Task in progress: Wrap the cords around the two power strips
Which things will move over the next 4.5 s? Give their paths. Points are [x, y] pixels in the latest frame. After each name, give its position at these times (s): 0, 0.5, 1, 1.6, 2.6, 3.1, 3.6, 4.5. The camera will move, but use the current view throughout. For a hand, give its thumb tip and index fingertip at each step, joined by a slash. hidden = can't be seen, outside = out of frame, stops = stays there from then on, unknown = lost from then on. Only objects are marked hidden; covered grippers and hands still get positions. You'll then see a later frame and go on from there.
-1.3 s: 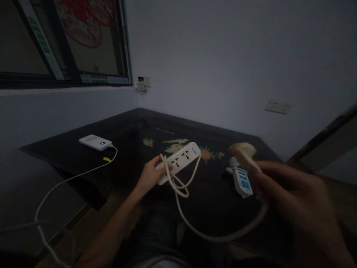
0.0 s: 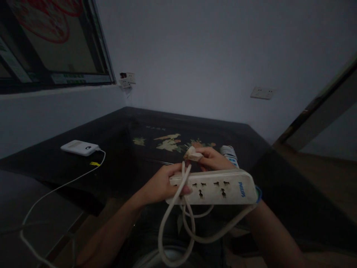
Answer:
white Philips power strip with cord: [211, 188] [207, 184] [201, 177] [181, 171] [179, 158] [174, 152] [180, 159] [182, 161]
left hand: [191, 190]/[191, 176] [190, 186]/[194, 169] [185, 180]/[183, 175] [168, 175]/[170, 169] [160, 172]/[161, 161] [165, 161]/[163, 157] [169, 167]/[168, 162] [174, 169]/[171, 161]
right hand: [192, 159]/[189, 163] [191, 170]/[189, 167] unknown

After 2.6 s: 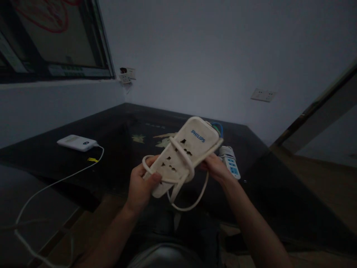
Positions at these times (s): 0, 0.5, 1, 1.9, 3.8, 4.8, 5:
white Philips power strip with cord: [180, 156] [174, 150] [180, 157] [182, 159] [173, 161] [172, 164] [173, 165]
left hand: [161, 169]/[161, 158] [165, 159]/[163, 155] [169, 165]/[167, 160] [174, 167]/[170, 159] [163, 166]/[160, 156] [166, 166]/[163, 157] [167, 166]/[164, 157]
right hand: [197, 150]/[198, 159] [203, 166]/[197, 160] [205, 172]/[196, 167] [214, 161]/[208, 154] [246, 121]/[247, 130] [240, 124]/[238, 131] [235, 131]/[234, 135]

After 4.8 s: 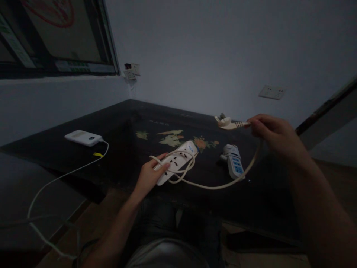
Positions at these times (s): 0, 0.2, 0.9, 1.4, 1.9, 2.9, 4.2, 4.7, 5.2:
white Philips power strip with cord: [176, 162] [177, 163] [181, 164] [183, 165] [183, 164] [185, 165] [168, 171] [165, 170] [195, 190]
left hand: [170, 163]/[167, 155] [171, 163]/[168, 155] [173, 165]/[172, 156] [175, 166]/[173, 156] [177, 165]/[175, 156] [175, 166]/[174, 158] [158, 172]/[162, 166] [157, 172]/[156, 165] [182, 196]/[182, 184]
right hand: [248, 121]/[246, 129] [243, 129]/[242, 133] [221, 143]/[219, 144] [211, 149]/[207, 149] [199, 169]/[188, 154] [234, 148]/[230, 150] unknown

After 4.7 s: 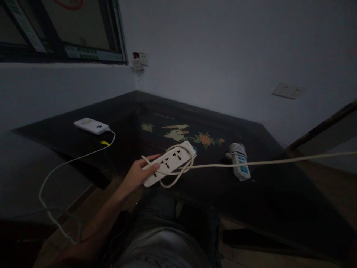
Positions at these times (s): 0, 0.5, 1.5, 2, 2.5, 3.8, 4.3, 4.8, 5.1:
white Philips power strip with cord: [170, 163] [199, 185] [207, 182] [207, 179] [207, 185] [199, 175] [190, 157] [194, 163] [196, 167]
left hand: [162, 164]/[161, 157] [186, 190]/[186, 178] [195, 186]/[193, 178] [196, 177]/[194, 176] [194, 177]/[194, 179] [187, 165]/[184, 175] [175, 153]/[178, 160] [176, 164]/[180, 164] [179, 170]/[181, 167]

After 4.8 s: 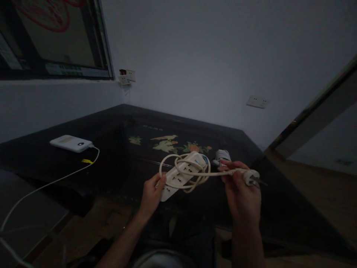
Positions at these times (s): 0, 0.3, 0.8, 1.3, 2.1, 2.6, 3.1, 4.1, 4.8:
white Philips power strip with cord: [182, 174] [185, 178] [186, 185] [182, 178] [183, 175] [174, 160] [180, 169] [170, 164] [177, 169]
left hand: [165, 177]/[169, 177] [168, 183]/[171, 179] [175, 182]/[177, 184] [171, 176]/[172, 182] [170, 174]/[173, 180] [161, 161]/[166, 168] [165, 166]/[172, 173] [168, 178]/[165, 169] [175, 190]/[171, 173]
right hand: [231, 170]/[234, 165] [222, 169]/[218, 167] [208, 178]/[207, 178] [198, 183]/[197, 182] [182, 206]/[179, 200] [208, 248]/[203, 237] [243, 236]/[234, 237] [251, 206]/[244, 198] [227, 185]/[227, 187]

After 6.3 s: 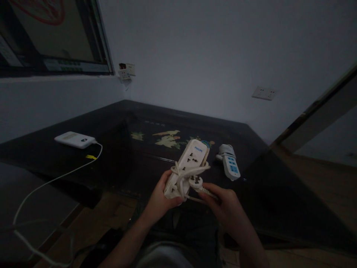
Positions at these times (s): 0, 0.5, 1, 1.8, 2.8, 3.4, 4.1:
white Philips power strip with cord: [187, 168] [185, 168] [189, 170] [187, 175] [183, 167] [183, 176] [177, 173]
left hand: [184, 197]/[176, 171] [179, 192]/[172, 175] [174, 182]/[179, 178] [171, 171]/[183, 175] [177, 171]/[176, 172] [173, 171]/[181, 169] [167, 169]/[176, 166]
right hand: [201, 192]/[196, 188] [200, 183]/[196, 175] [197, 179]/[195, 184] [194, 187]/[189, 188] [183, 175]/[186, 168] [208, 169]/[200, 163] [216, 216]/[196, 195]

